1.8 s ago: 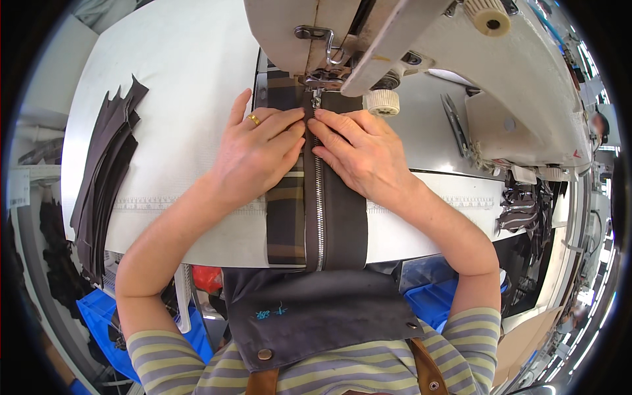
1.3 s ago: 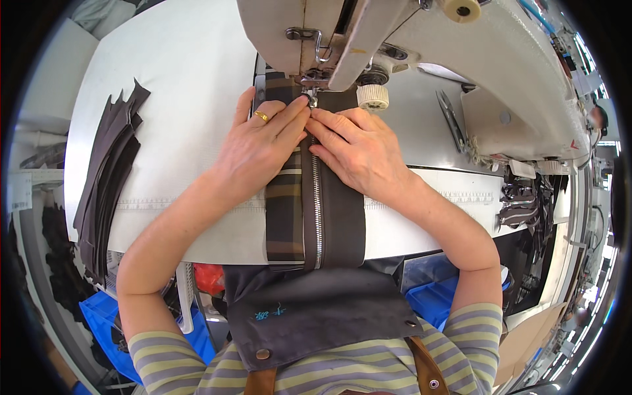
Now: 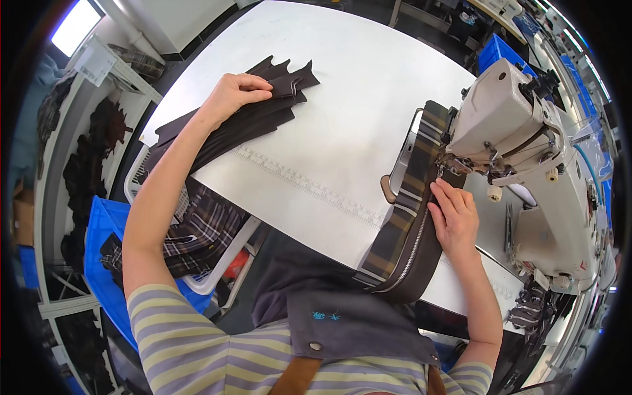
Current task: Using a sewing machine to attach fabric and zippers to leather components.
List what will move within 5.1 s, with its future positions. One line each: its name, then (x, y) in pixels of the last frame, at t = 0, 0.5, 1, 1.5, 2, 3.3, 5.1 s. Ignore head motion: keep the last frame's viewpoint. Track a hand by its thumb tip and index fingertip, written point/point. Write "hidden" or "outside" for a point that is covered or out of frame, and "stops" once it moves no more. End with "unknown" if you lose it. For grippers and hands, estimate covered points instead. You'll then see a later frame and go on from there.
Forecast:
plaid panel with zipper and dark lining: (417, 212) (416, 211) (414, 213) (412, 219) (416, 226) (416, 224) (413, 221)
dark brown fabric strip: (229, 117) (233, 113) (256, 151) (322, 240) (385, 217) (384, 213) (381, 211)
left hand: (268, 92)/(269, 89) (270, 95)/(268, 88) (281, 150)/(277, 148) (284, 237)/(336, 234) (392, 188)/(417, 175) (396, 182)/(426, 173) (397, 188)/(423, 177)
right hand: (431, 205)/(435, 185) (430, 204)/(434, 184) (428, 203)/(432, 184) (424, 203)/(430, 186) (423, 204)/(432, 187) (426, 207)/(436, 191) (572, 282)/(563, 270)

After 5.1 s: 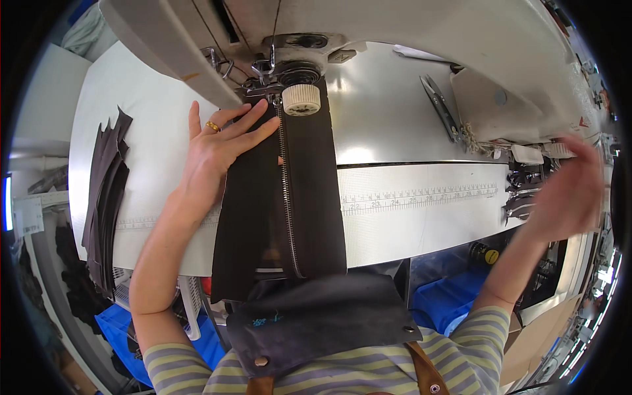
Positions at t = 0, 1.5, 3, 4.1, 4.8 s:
metal thread snips: (439, 109) (439, 109) (364, 115) (437, 127) (437, 127)
left hand: (254, 155)/(274, 122) (235, 146)/(278, 118) (236, 147)/(274, 118) (234, 146)/(278, 117) (243, 147)/(274, 125)
right hand: (581, 161)/(558, 141) (335, 102)/(346, 93) (367, 122)/(382, 118) (293, 105)/(299, 98) (290, 107)/(294, 94)

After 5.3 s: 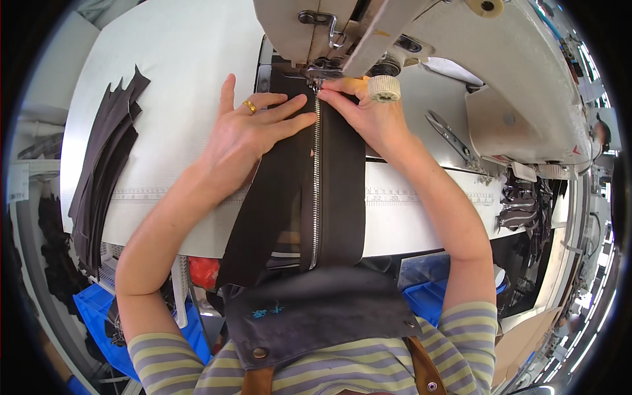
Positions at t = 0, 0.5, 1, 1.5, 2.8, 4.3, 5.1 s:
plaid panel with zipper and dark lining: (322, 170) (323, 169) (325, 158) (322, 156) (320, 177) (324, 159) (325, 128)
dark brown fabric strip: (273, 182) (274, 181) (275, 168) (273, 166) (272, 186) (290, 172) (292, 133)
left hand: (272, 133)/(308, 113) (263, 134)/(309, 114) (287, 129)/(308, 97) (259, 115)/(307, 99) (254, 242)/(290, 227) (299, 136)/(305, 104) (300, 156)/(312, 113)
right hand: (319, 96)/(329, 92) (320, 98)/(329, 90) (332, 87)/(338, 84) (351, 107)/(331, 79) (327, 258)/(313, 233) (330, 263)/(314, 239) (337, 237)/(317, 216)

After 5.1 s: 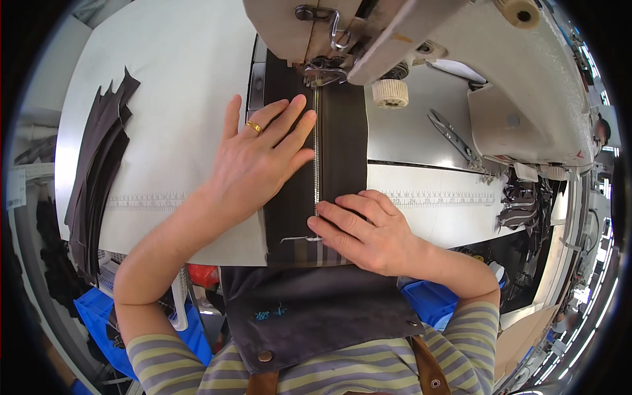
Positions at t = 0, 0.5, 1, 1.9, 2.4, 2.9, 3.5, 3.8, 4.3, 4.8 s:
plaid panel with zipper and dark lining: (324, 128) (324, 118) (312, 155) (309, 146) (308, 146) (286, 145) (309, 135) (293, 148) (290, 149) (306, 146)
dark brown fabric strip: (289, 133) (287, 99) (284, 81) hidden hidden (277, 81) (280, 74) hidden hidden hidden
left hand: (298, 157)/(310, 113) (300, 146)/(306, 109) (291, 137)/(297, 112) (294, 101)/(299, 90) (294, 96)/(302, 84) (294, 86)/(295, 81) (298, 88)/(300, 82) (297, 86)/(298, 80) (296, 86)/(299, 83) (292, 98)/(302, 92)
right hand: (337, 240)/(316, 219) (339, 192)/(317, 172) (343, 135)/(314, 118) (315, 102)/(317, 94) (309, 94)/(322, 92) (306, 190)/(306, 160) (330, 176)/(321, 161) (295, 166)/(299, 133) (285, 181)/(287, 124) (328, 128)/(318, 110)

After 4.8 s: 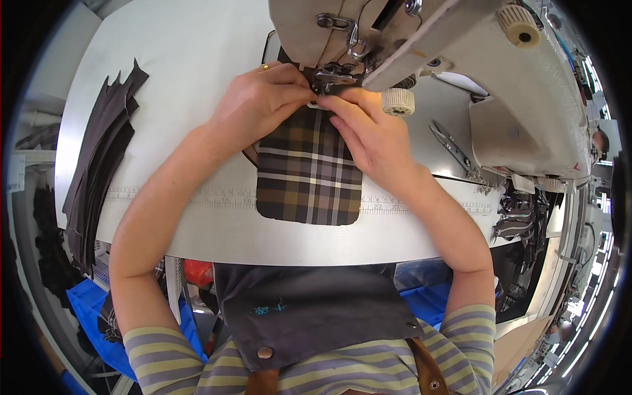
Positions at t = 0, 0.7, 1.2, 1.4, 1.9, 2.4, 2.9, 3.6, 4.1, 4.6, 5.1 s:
plaid panel with zipper and dark lining: (310, 148) (312, 147) (313, 141) (313, 139) (310, 134) (313, 126) (276, 91) (230, 199) (239, 187) (241, 207) (138, 269)
dark brown fabric strip: hidden hidden hidden hidden hidden (286, 72) (197, 82) (195, 195) (209, 201) (217, 216) hidden
metal thread snips: (451, 146) (451, 146) (451, 146) (451, 146) (451, 146) (451, 146) (464, 138) (320, 189) (394, 147) (450, 163) (450, 163)
left hand: (299, 101)/(309, 95) (289, 104)/(306, 99) (290, 95)/(307, 94) (290, 94)/(306, 92) (286, 92)/(306, 90) (286, 87)/(297, 73) (277, 122)/(285, 112) (252, 275)/(250, 274) (253, 297)/(254, 291) (185, 157)/(211, 139) (81, 214)/(71, 222)
right hand: (333, 132)/(324, 114) (353, 129)/(323, 105) (348, 120)/(322, 101) (349, 117)/(324, 99) (347, 115)/(322, 95) (365, 123)/(346, 105) (462, 148)/(464, 138) (328, 200)/(329, 184) (389, 169)/(399, 153) (311, 265)/(322, 264) (246, 306)/(221, 312)

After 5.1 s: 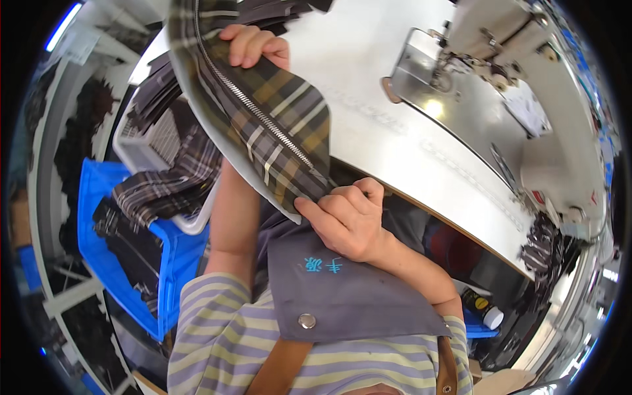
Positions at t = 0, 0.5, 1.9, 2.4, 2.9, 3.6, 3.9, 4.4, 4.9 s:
plaid panel with zipper and dark lining: (252, 109) (199, 139) hidden hidden hidden hidden hidden hidden hidden
plaid panel with open slot: (168, 188) (168, 188) (178, 175) (242, 147) (417, 102) (380, 117) (399, 121) (410, 134) (411, 133)
left hand: (222, 41)/(215, 35) (174, 95)/(176, 100) (163, 169)/(159, 166) unknown
right hand: (317, 211)/(302, 196) (290, 233)/(274, 224) (502, 157)/(504, 146) (359, 161)/(385, 67) (454, 126)/(466, 94) (417, 127)/(415, 109) (447, 118)/(439, 96) (463, 118)/(458, 103) (430, 136)/(430, 109)

